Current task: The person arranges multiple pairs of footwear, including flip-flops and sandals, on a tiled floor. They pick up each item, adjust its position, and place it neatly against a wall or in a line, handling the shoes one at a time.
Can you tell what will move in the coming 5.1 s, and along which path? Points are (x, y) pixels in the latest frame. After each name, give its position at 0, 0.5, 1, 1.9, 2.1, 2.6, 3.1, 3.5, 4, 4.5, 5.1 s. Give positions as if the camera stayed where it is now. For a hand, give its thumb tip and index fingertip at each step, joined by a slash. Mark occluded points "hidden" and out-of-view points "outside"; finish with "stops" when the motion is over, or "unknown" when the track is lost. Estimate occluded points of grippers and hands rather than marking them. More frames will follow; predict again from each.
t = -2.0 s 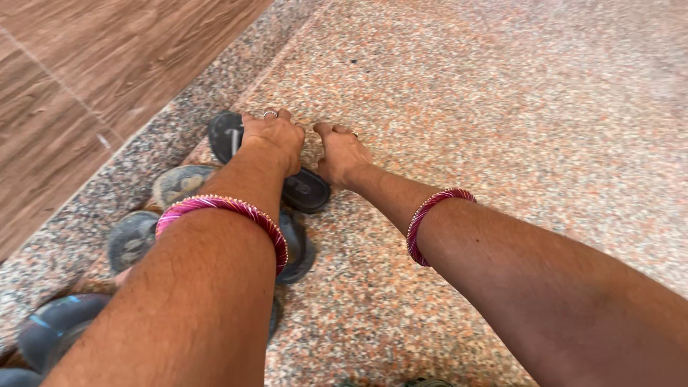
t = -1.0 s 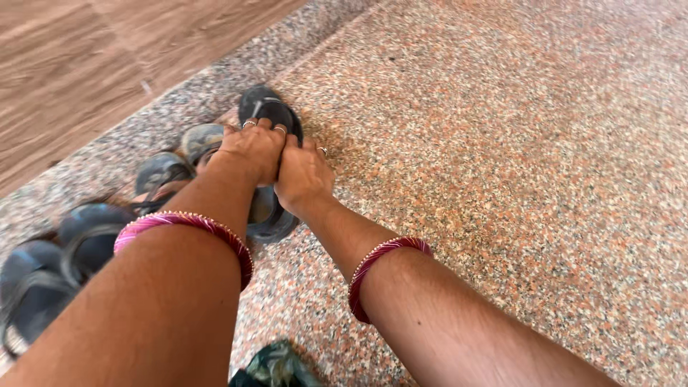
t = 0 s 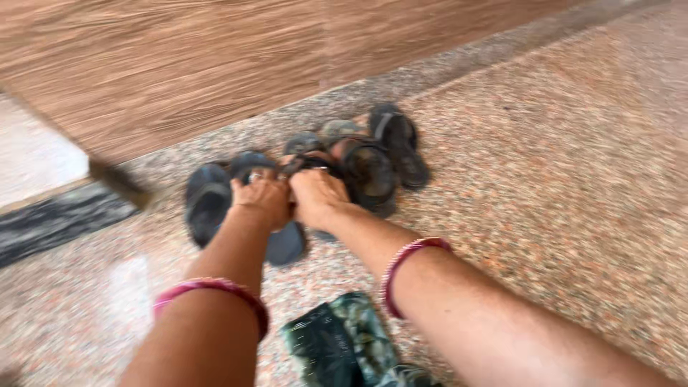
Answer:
left hand: (293, 209)/(283, 178) (192, 277)/(172, 248) outside outside outside unknown
right hand: (298, 208)/(304, 197) (200, 267)/(205, 261) outside outside outside unknown

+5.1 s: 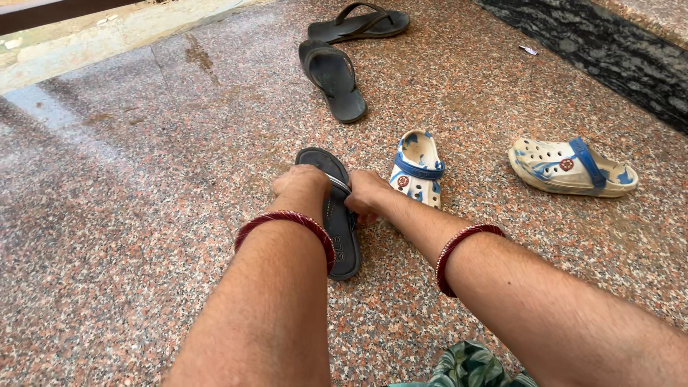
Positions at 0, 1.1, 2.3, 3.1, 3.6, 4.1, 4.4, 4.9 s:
black flip-flop with white-striped straps: (334, 213) (477, 190) outside outside outside outside hidden hidden
left hand: (319, 189)/(307, 179) (480, 149)/(464, 127) outside outside outside outside outside outside
right hand: (355, 203)/(354, 205) (516, 182)/(515, 195) outside outside outside outside outside outside

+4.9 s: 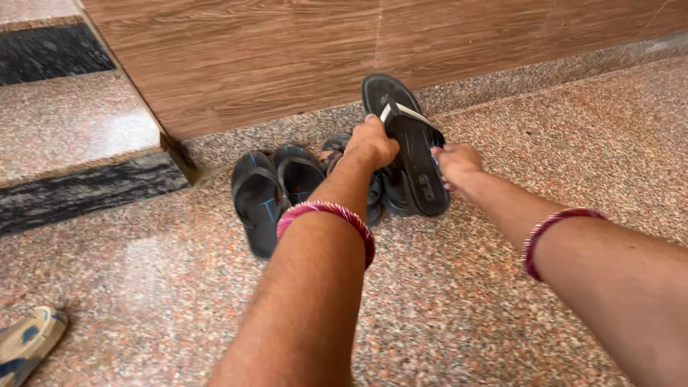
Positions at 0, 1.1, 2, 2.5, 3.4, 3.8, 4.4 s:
black flip-flop with white-striped straps: (407, 145) (488, 130) (487, 137) (462, 138) (455, 144) (455, 139) (448, 140)
left hand: (392, 144)/(373, 127) (468, 121)/(453, 105) (470, 135)/(455, 119) (435, 147)/(430, 115) (437, 154)/(440, 120) stops
right hand: (434, 153)/(440, 157) (515, 139)/(518, 136) (512, 146)/(513, 147) (479, 142)/(481, 141) (472, 159)/(479, 147) (471, 154)/(477, 139) (466, 151)/(474, 131)

